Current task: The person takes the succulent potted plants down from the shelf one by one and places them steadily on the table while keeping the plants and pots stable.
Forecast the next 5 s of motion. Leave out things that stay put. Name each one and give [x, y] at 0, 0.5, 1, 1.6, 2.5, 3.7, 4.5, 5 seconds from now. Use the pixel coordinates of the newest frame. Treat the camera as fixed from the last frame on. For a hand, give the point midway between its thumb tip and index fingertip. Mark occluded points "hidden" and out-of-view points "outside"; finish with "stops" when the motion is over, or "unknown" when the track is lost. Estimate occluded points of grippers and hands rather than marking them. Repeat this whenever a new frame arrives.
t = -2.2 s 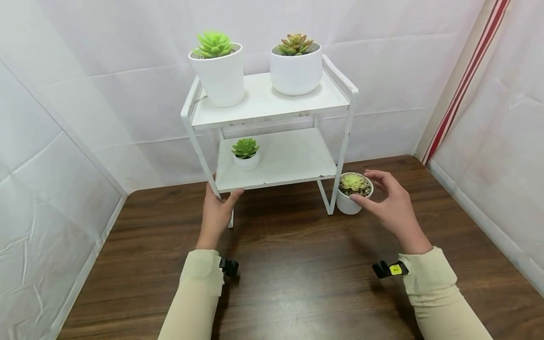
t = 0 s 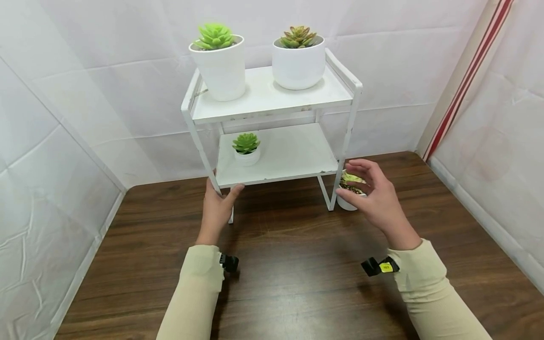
right hand: [343, 177] [336, 174] [330, 172] [323, 171] [312, 166] [308, 164] [303, 163] [300, 162]

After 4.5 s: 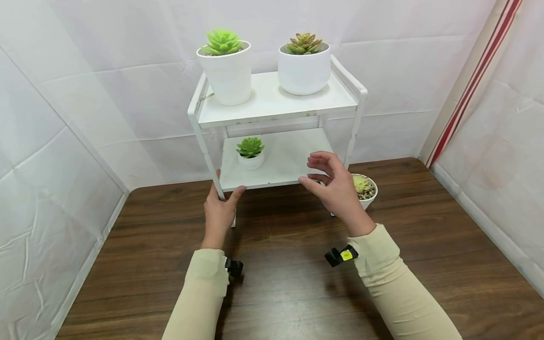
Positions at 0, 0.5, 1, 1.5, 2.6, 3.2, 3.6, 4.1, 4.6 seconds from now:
right hand: [307, 167] [304, 166] [299, 164] [294, 161] [287, 161] [281, 160] [277, 161] [274, 161] [270, 160]

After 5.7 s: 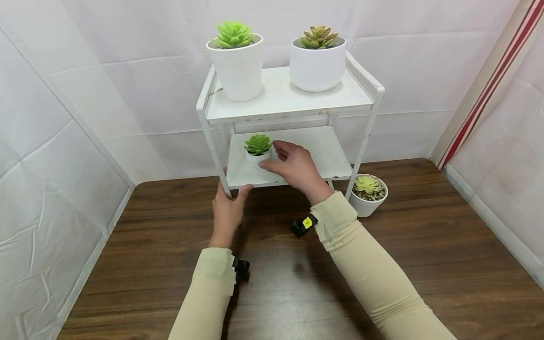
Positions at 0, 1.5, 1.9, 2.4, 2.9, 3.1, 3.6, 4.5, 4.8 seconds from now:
small green succulent in white pot: [258, 150] [259, 150] [259, 150] [259, 151] [262, 151] [264, 151] [269, 155] [280, 161] [283, 163]
right hand: [270, 153] [259, 155] [259, 155] [260, 155] [262, 156] [264, 158] [269, 162] [281, 170] [283, 170]

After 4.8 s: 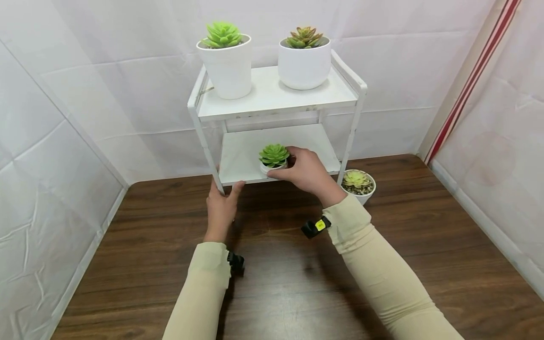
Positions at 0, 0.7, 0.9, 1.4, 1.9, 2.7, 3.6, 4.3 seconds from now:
small green succulent in white pot: [274, 160] [283, 164] [285, 165] [291, 167] [297, 169] [306, 175] [314, 187] [325, 192]
right hand: [274, 167] [282, 169] [284, 170] [291, 172] [296, 174] [305, 179] [312, 191] [321, 194]

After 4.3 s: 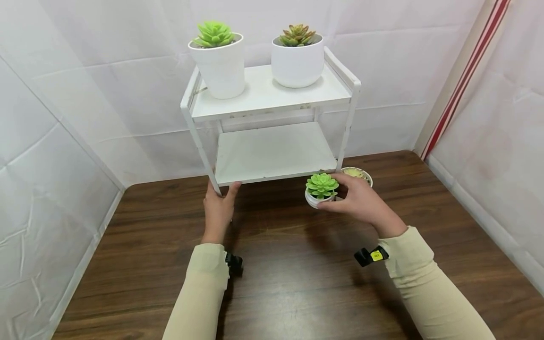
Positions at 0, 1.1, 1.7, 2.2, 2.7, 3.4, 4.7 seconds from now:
small green succulent in white pot: [321, 190] [338, 196] [345, 200] [351, 203] [354, 207] [359, 211] [364, 221]
right hand: [318, 192] [335, 197] [341, 201] [347, 203] [350, 207] [355, 210] [360, 218]

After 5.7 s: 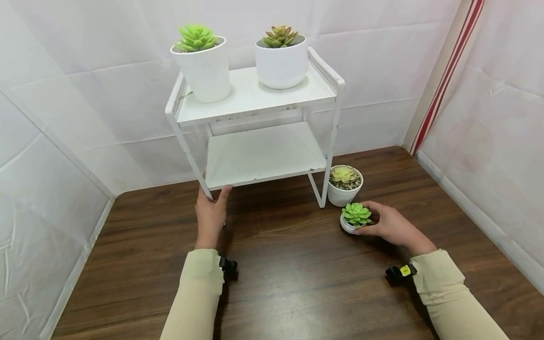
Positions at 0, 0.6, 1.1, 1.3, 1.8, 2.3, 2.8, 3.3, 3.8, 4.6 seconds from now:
right hand: [353, 216] [357, 214] [362, 210] [362, 207] [362, 198] [362, 186] [361, 176] [360, 166] [358, 159] [356, 146]

